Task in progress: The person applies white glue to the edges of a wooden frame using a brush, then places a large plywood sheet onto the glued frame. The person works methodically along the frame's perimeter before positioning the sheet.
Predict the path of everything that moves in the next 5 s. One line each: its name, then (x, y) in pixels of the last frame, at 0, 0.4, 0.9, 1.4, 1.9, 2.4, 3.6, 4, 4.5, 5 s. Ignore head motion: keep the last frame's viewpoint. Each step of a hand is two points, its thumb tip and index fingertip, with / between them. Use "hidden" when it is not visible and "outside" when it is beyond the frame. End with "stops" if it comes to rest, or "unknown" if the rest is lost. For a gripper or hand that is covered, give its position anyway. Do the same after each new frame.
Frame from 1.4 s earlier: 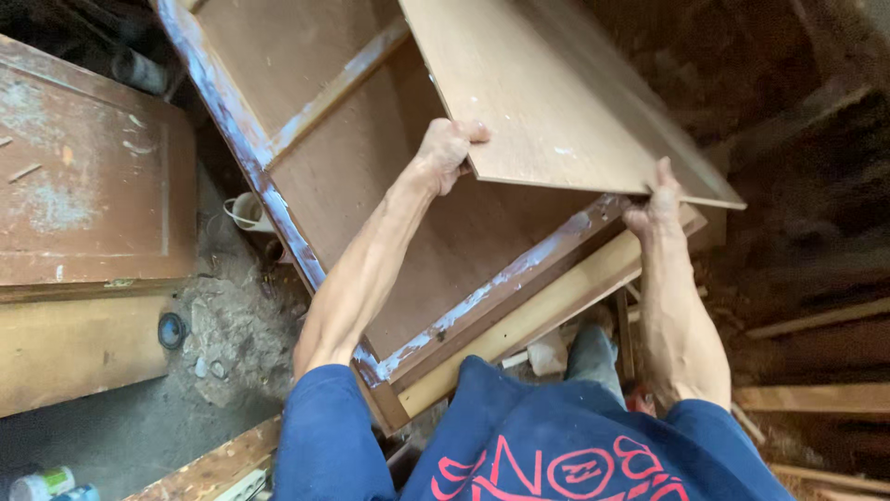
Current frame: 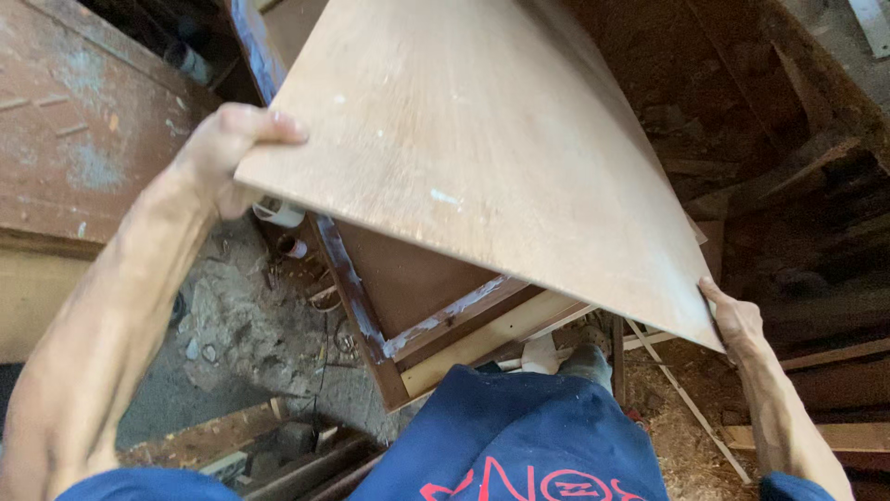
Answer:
large plywood sheet: (480, 146) (476, 199) (490, 229) (472, 214) (396, 155) (462, 158) (453, 252) (440, 275) (420, 248) (593, 246)
left hand: (296, 133)/(306, 136) (306, 357)/(316, 355) (401, 462)/(396, 453) (348, 435)/(350, 436) (289, 353)/(292, 356) (341, 300)/(341, 306) (343, 377)/(353, 379) (314, 395)/(321, 397) (293, 346)/(309, 352) (236, 290)/(249, 302)
right hand: (704, 283)/(702, 315) (703, 290)/(710, 307) (728, 285)/(751, 303) (697, 278)/(724, 308) (592, 210)/(618, 224) (652, 106)/(677, 109) (474, 282)/(467, 289) (462, 285)/(456, 296) (433, 302)/(430, 309) (300, 286)/(303, 290)

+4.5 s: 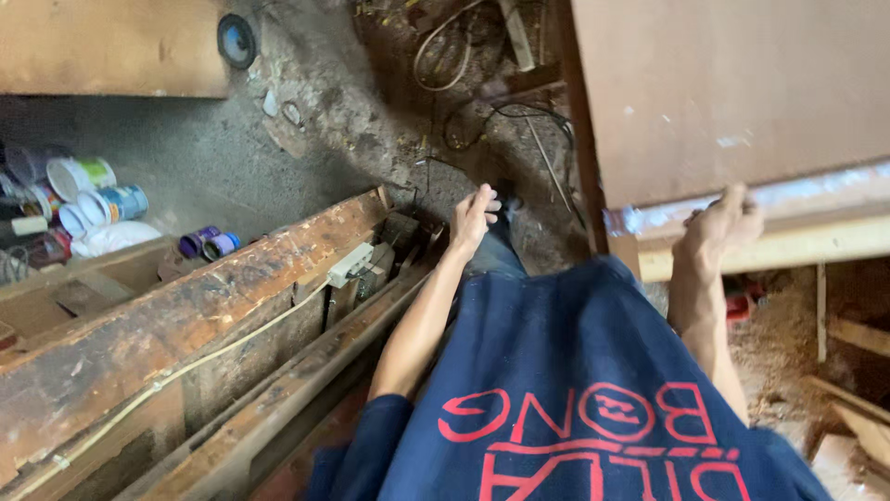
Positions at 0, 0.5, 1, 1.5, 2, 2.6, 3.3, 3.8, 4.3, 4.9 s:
large plywood sheet: (737, 90) (796, 73) (796, 73) (796, 73) (796, 73) (796, 73) (796, 73) (796, 73) outside outside
black-handled claw hammer: hidden hidden hidden outside outside outside outside outside (674, 43) (651, 50)
left hand: (484, 189)/(494, 195) (386, 78)/(401, 99) outside/(331, 3) outside/(370, 6) outside outside outside outside outside outside
right hand: (722, 184)/(710, 192) (488, 95)/(489, 102) outside outside/(403, 1) (406, 2)/(409, 6) outside outside outside (593, 16)/(587, 32) outside/(562, 4)

